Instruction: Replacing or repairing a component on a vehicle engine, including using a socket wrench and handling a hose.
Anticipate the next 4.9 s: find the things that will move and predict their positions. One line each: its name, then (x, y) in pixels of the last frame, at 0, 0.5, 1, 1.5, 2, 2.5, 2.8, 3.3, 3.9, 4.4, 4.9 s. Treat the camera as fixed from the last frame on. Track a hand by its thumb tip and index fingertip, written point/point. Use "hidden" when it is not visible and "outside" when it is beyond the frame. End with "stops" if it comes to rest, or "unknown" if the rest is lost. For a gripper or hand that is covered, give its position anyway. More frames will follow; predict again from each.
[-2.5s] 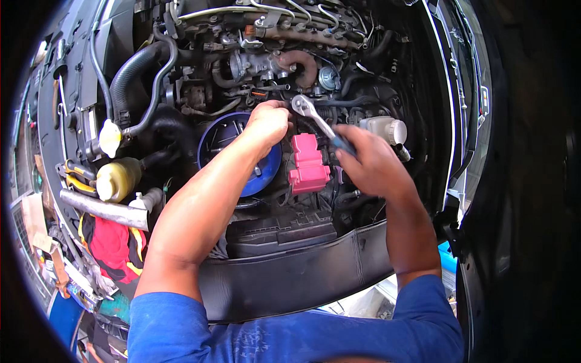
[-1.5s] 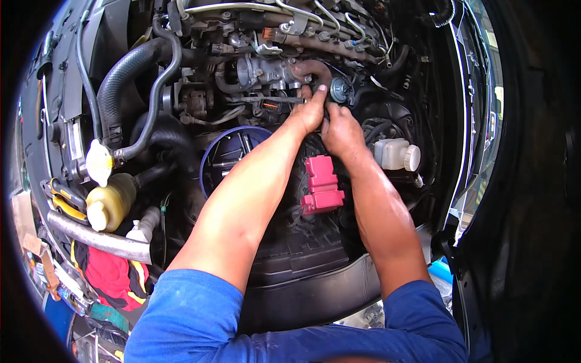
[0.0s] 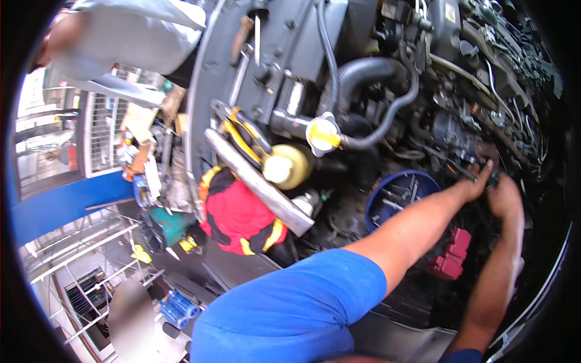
ratchet wrench with blue handle: (491, 181) hidden hidden hidden hidden (480, 172) (477, 170) (472, 170) (467, 188) (467, 195) (467, 203)
left hand: (490, 162)/(475, 164) (482, 151)/(484, 162) (477, 147)/(475, 161) (476, 147)/(479, 161) (475, 148)/(479, 161) (463, 203)/(466, 186) (463, 209)/(471, 190) (461, 212)/(466, 193) (449, 217)/(461, 196) (492, 183)/(465, 165) (494, 176)/(467, 161)
right hand: (489, 189)/(492, 180) (472, 195)/(472, 190) (473, 192)/(476, 196) (484, 181)/(483, 187) (469, 192)/(471, 187) (484, 181)/(485, 171) (485, 178)/(484, 171) (484, 178)/(476, 168) (465, 197)/(467, 197) (464, 203)/(464, 201) (464, 205)/(466, 204)

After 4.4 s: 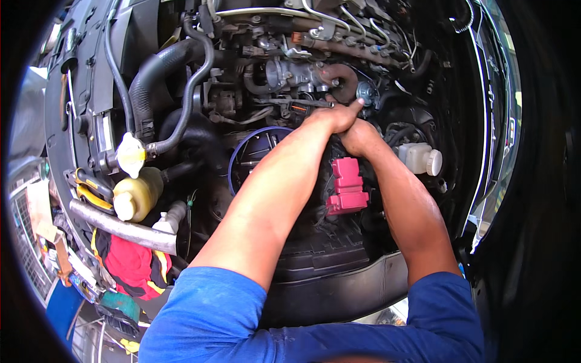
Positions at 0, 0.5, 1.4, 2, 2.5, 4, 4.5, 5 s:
ratchet wrench with blue handle: (341, 123) (345, 129) (337, 130) hidden hidden (343, 104) (339, 115) (336, 102)
left hand: (361, 99)/(325, 97) (362, 92)/(326, 92) (344, 82)/(320, 94) (339, 84)/(320, 94) (338, 88)/(321, 93) (335, 112)/(329, 102) (329, 121)/(324, 119) (338, 116)/(329, 105)
right hand: (342, 131)/(341, 129) (343, 132)/(346, 131) (348, 133)/(355, 131) (357, 127)/(355, 122) (347, 127)/(345, 123) (352, 112)/(354, 107) (344, 127)/(348, 127) (345, 104)/(344, 104)

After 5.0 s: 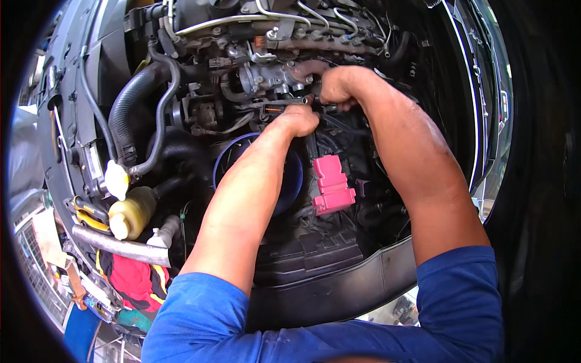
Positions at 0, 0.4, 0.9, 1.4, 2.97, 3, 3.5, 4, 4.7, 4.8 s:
ratchet wrench with blue handle: (316, 99) (324, 108) (330, 82) (319, 91) hidden hidden hidden hidden hidden hidden
curved grey metal pipe: (120, 249) (120, 249) (120, 249) (113, 249) (394, 94) (390, 100) (379, 111) (366, 121) (357, 110) (358, 92)
left hand: (320, 113)/(311, 102) (316, 125)/(319, 115) (283, 216)/(292, 186) (153, 271)/(145, 246) (389, 105)/(399, 93) (385, 109)/(394, 96) (363, 119)/(369, 95) (360, 99)/(361, 111) (330, 95)/(325, 113) (326, 90)/(326, 109)
right hand: (325, 99)/(325, 99) (318, 118)/(322, 117) (329, 81)/(336, 74) (322, 90)/(328, 78) (332, 93)/(331, 84) (336, 92)/(334, 83) (369, 94)/(372, 105) (374, 142)/(361, 132) (379, 122)/(375, 111) (381, 95)/(379, 87)

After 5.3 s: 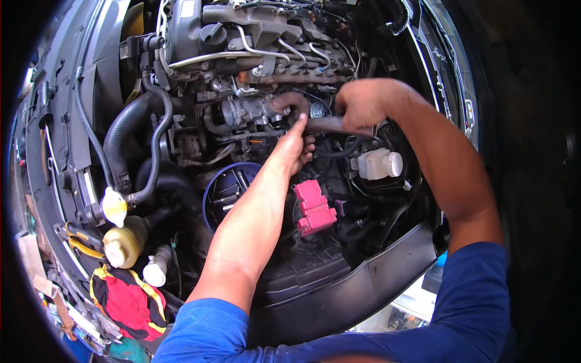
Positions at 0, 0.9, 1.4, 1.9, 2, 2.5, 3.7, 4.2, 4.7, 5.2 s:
curved grey metal pipe: (336, 125) (335, 150) (337, 111) (345, 99) (341, 91) (346, 123) (336, 154) (363, 116) (391, 112) (375, 109)
left hand: (301, 115)/(310, 128) (318, 128)/(319, 136) (299, 116)/(305, 127) (305, 122)/(293, 118) (304, 120)/(294, 117) (300, 120)/(303, 121) (319, 122)/(320, 129) (300, 127)/(289, 122) stops
right hand: (351, 124)/(347, 115) (342, 167)/(328, 152) (362, 108)/(359, 95) (385, 81)/(381, 67) (381, 70)/(379, 59) (377, 119)/(372, 100) (384, 162)/(382, 165) (423, 114)/(411, 101) (454, 116)/(440, 100) (430, 98)/(415, 88)

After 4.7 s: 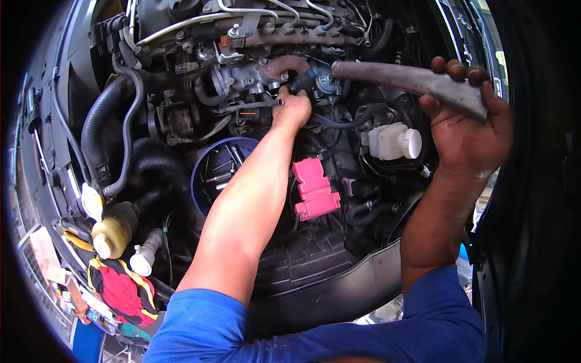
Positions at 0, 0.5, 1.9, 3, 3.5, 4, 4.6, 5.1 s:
curved grey metal pipe: (410, 79) (389, 74) (338, 98) (418, 81) (387, 84) (347, 90) (345, 99) (342, 112)
left hand: (301, 90)/(289, 89) (299, 95)/(289, 88) (320, 80)/(303, 84) (307, 82)/(283, 87) (302, 81)/(299, 82) (315, 71)/(305, 84) (325, 79)/(311, 77) (328, 86)/(314, 83)
right hand: (491, 95)/(474, 70) (461, 66)/(441, 52) (378, 85)/(374, 91) (503, 95)/(489, 94) (465, 77)/(450, 83) (387, 78)/(382, 76) (389, 109)/(394, 99) (386, 131)/(393, 122)

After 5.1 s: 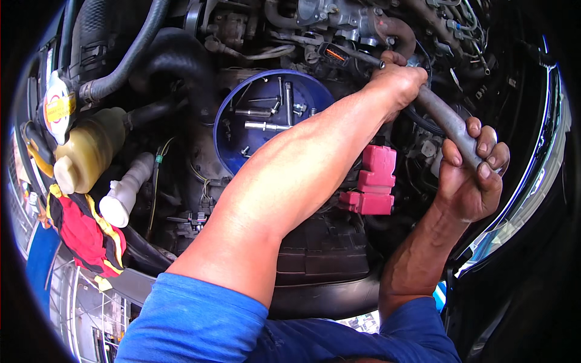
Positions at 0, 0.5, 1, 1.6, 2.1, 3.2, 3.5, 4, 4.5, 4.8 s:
ratchet wrench with blue handle: hidden hidden (417, 61) hidden hidden (429, 74) (422, 69) hidden hidden hidden
curved grey metal pipe: (451, 123) (454, 127) (505, 194) (497, 199) (494, 188) (491, 180) (495, 149) (468, 118) (455, 129) (441, 133)
left hand: (420, 76)/(403, 63) (415, 74)/(387, 63) (413, 88)/(409, 58) (401, 71)/(398, 52) (395, 96)/(408, 87) (419, 80)/(428, 64) (415, 81)/(424, 54) (455, 129)/(472, 102) (450, 128)/(451, 118) (426, 133)/(446, 108)
right hand: (484, 172)/(492, 168) (484, 165)/(493, 161) (518, 267)/(523, 256) (507, 270)/(512, 258) (506, 265)/(511, 254) (507, 265)/(513, 253) (521, 219)/(525, 209) (522, 159)/(510, 153) (491, 168)/(488, 183) (469, 185)/(464, 197)

